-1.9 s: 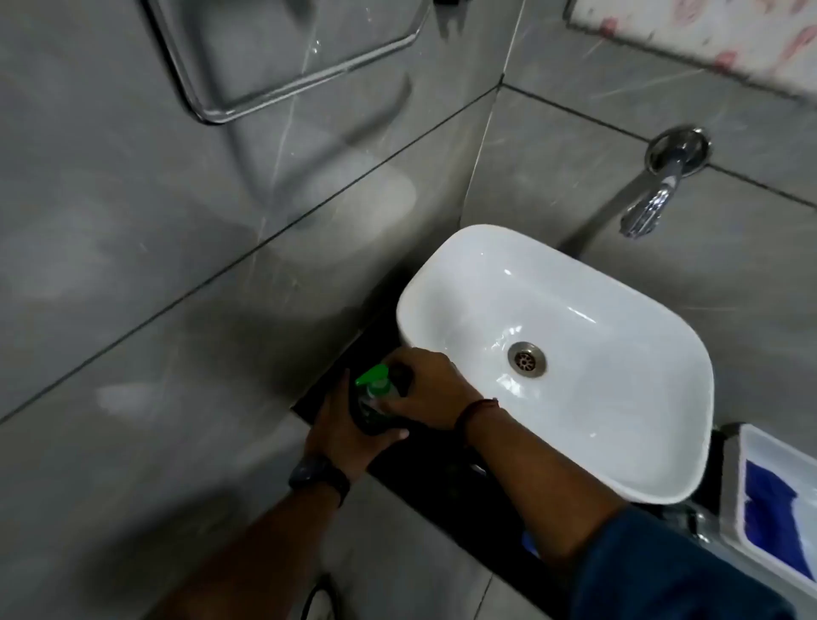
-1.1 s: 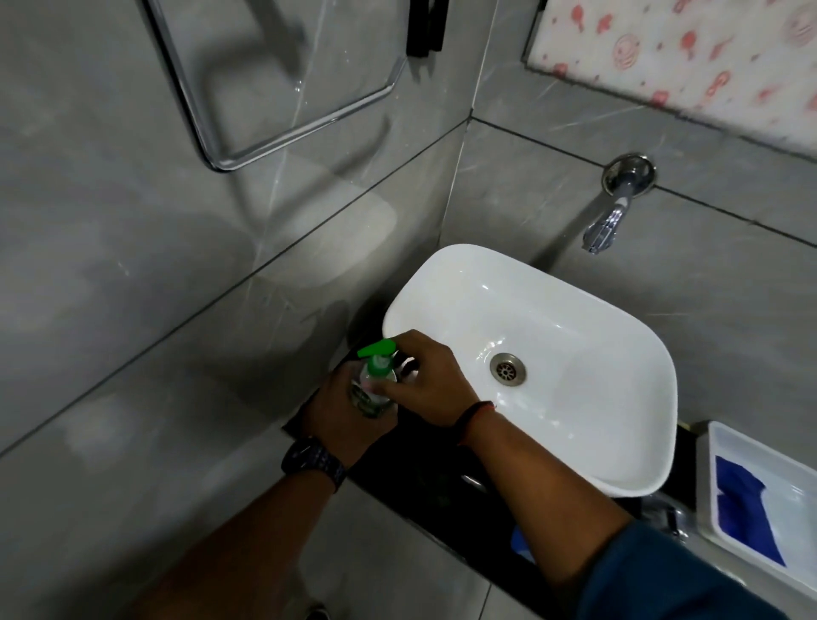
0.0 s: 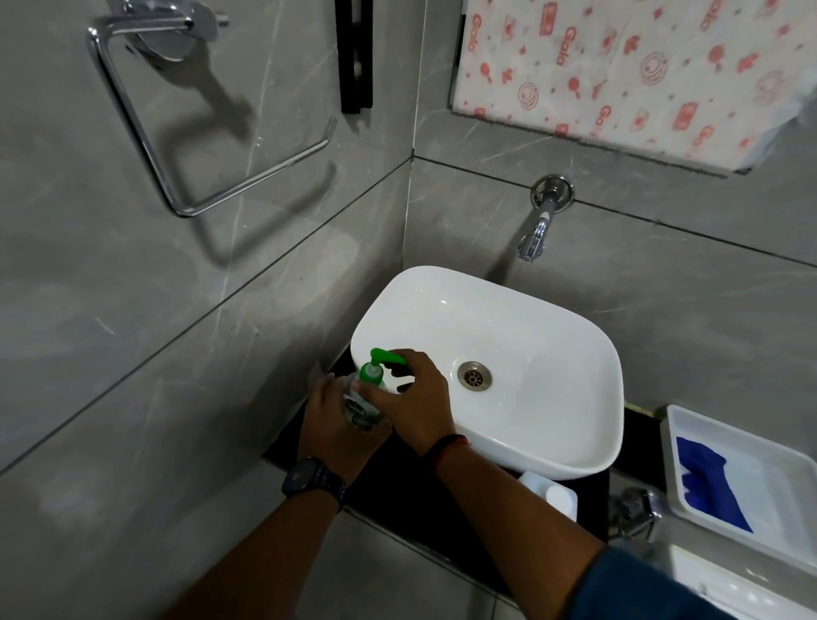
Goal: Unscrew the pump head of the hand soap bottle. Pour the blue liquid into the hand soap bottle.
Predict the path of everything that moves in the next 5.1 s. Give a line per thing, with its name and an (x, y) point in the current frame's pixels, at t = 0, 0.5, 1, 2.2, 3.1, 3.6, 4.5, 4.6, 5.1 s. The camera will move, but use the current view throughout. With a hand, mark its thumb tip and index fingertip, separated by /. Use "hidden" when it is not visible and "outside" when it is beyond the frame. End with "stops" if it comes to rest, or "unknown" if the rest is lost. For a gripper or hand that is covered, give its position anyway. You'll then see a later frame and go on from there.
clear Dettol hand soap bottle: (361, 404) (366, 399) (365, 393) (348, 387) (333, 434) (330, 425) (337, 432) stops
green pump head with tube: (375, 367) (381, 357) (378, 350) (420, 253) (388, 462) stops
refill bottle of blue liquid: (543, 499) (543, 499) (543, 499) (543, 499) (543, 499) (543, 499) (534, 516) stops
left hand: (389, 421)/(364, 383) (384, 418)/(349, 374) (390, 397)/(368, 370) (375, 409)/(341, 370) (361, 448)/(327, 410) (362, 427)/(302, 385) (557, 510)/(563, 473) (558, 510)/(566, 477) (578, 534)/(550, 472)
right hand: (359, 378)/(376, 355) (362, 370)/(383, 351) (364, 365)/(385, 347) (406, 272)/(436, 251) (394, 467)/(398, 451) (413, 438)/(421, 421) (521, 549)/(550, 490) (521, 546)/(550, 487) (529, 544)/(551, 490)

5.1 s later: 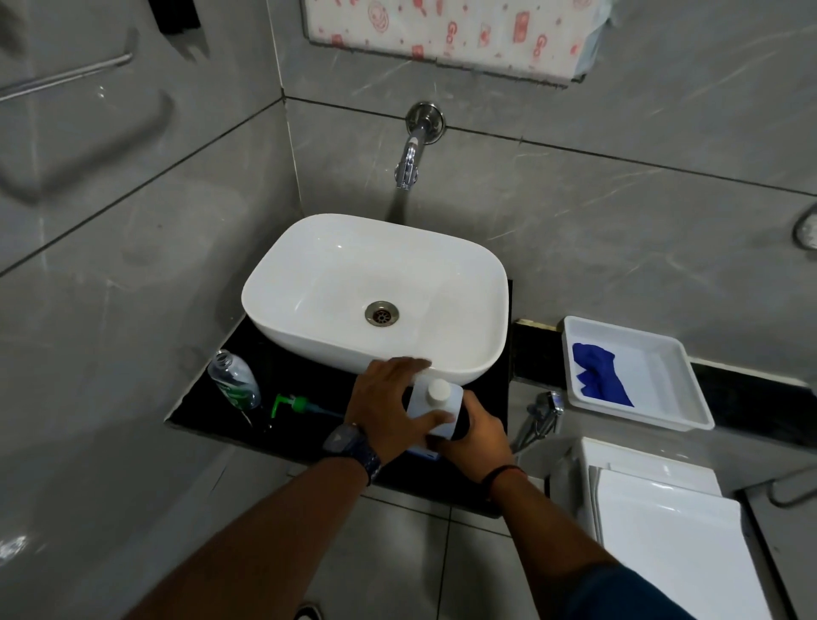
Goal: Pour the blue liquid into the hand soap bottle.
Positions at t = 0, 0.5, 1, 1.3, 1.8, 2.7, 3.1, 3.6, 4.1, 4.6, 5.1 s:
clear Dettol hand soap bottle: (236, 381) (236, 381) (236, 381) (236, 381) (236, 381) (236, 381) (239, 375) (313, 206) (391, 138) (396, 209) (366, 263)
refill bottle of blue liquid: (433, 415) (440, 417) (439, 418) (438, 418) (442, 419) (433, 412) (425, 410) (435, 201) (521, 80) (495, 159) (448, 216)
small white bottle cap: (439, 391) (442, 391) (439, 375) (383, 405) (392, 448) (384, 448) stops
left hand: (452, 415)/(429, 371) (454, 407)/(439, 376) (454, 385)/(437, 368) (394, 419)/(386, 397) (394, 450)/(388, 448) (273, 392)/(209, 369) (279, 381)/(234, 366) (359, 237)/(300, 186) (438, 177)/(375, 118) (433, 244)/(371, 187) (404, 295)/(345, 241)
right hand: (423, 440)/(442, 392) (424, 443)/(443, 390) (423, 444)/(443, 393) (429, 445)/(446, 395) (429, 442)/(451, 392) (417, 434)/(441, 389) (410, 430)/(435, 383) (416, 208)/(463, 171) (499, 125)/(537, 39) (486, 203)/(505, 125) (451, 256)/(459, 183)

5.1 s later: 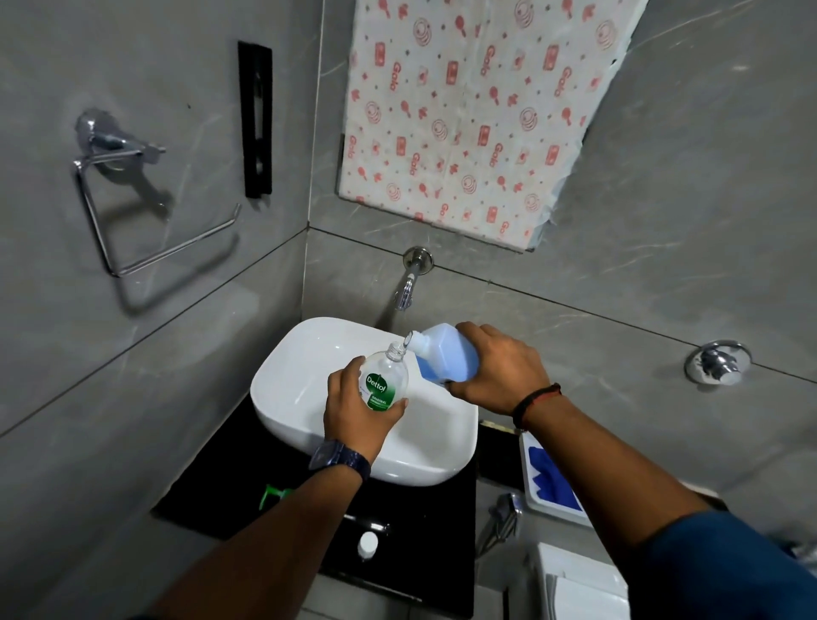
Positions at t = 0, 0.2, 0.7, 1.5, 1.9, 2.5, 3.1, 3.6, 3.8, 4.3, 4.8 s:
clear Dettol hand soap bottle: (383, 381) (375, 386) (359, 399) (352, 411) (352, 411) (351, 404) (352, 403) stops
refill bottle of blue liquid: (448, 355) (440, 360) (429, 370) (418, 379) (417, 379) (415, 371) (417, 370) stops
left hand: (407, 406)/(365, 361) (401, 413)/(357, 366) (386, 424)/(342, 376) (377, 435)/(334, 386) (376, 436)/(333, 388) (376, 430)/(333, 383) (378, 429)/(335, 383) (377, 424)/(336, 380) stops
right hand: (448, 383)/(456, 332) (444, 388)/(447, 337) (437, 394)/(433, 343) (428, 402)/(422, 350) (426, 402)/(420, 349) (425, 395)/(418, 343) (425, 394)/(419, 343) (427, 390)/(420, 341) stops

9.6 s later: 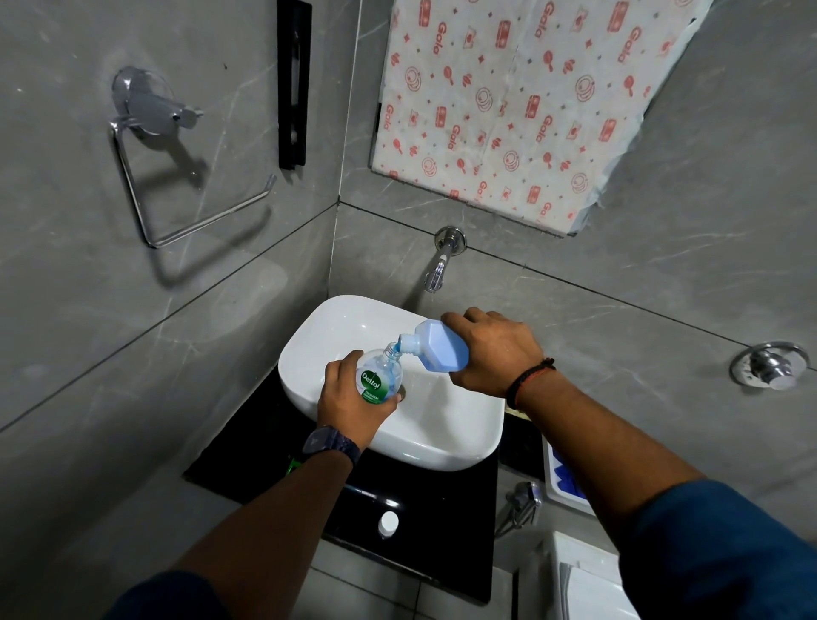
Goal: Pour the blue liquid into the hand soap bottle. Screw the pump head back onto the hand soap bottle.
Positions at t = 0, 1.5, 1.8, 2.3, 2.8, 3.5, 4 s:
clear Dettol hand soap bottle: (378, 376) (373, 375) (372, 377) (371, 355) (343, 381) (258, 437) (251, 449)
refill bottle of blue liquid: (440, 346) (434, 346) (433, 347) (445, 347) (446, 393) (441, 502) (415, 492)
left hand: (401, 402)/(361, 356) (398, 401)/(357, 357) (395, 402)/(355, 357) (397, 381)/(356, 336) (368, 407)/(327, 364) (286, 451)/(250, 428) (278, 464)/(245, 438)
right hand: (453, 369)/(445, 320) (448, 367)/(439, 320) (446, 370)/(439, 322) (433, 354)/(465, 321) (438, 404)/(466, 368) (437, 525)/(455, 476) (395, 493)/(429, 477)

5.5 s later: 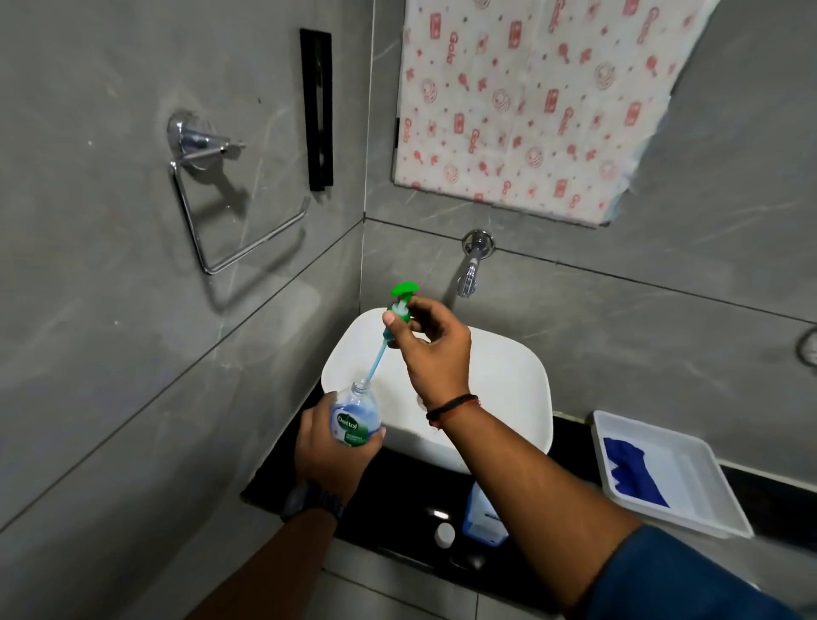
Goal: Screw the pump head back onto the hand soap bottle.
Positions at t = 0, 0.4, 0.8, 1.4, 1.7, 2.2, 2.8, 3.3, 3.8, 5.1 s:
clear Dettol hand soap bottle: (355, 417) (376, 405) (384, 396) (382, 398) (385, 399) (384, 391) (388, 378) (390, 379) (382, 373) (318, 454)
green pump head with tube: (398, 314) (391, 340) (396, 346) (394, 351) (397, 351) (398, 345) (402, 333) (402, 330) (392, 325) (319, 428)
left hand: (384, 438)/(346, 402) (407, 425)/(361, 383) (417, 414)/(367, 368) (412, 419)/(371, 369) (415, 422)/(375, 368) (414, 416)/(373, 361) (418, 403)/(376, 347) (417, 403)/(374, 347) (410, 394)/(366, 347) (342, 469)/(315, 442)
right hand: (385, 317)/(399, 305) (379, 352)/(390, 336) (385, 361)/(396, 342) (375, 366)/(398, 357) (376, 364)/(393, 345) (379, 358)/(410, 324) (383, 347)/(419, 308) (387, 345)/(400, 326) (374, 335)/(392, 304) (518, 417)/(529, 410)

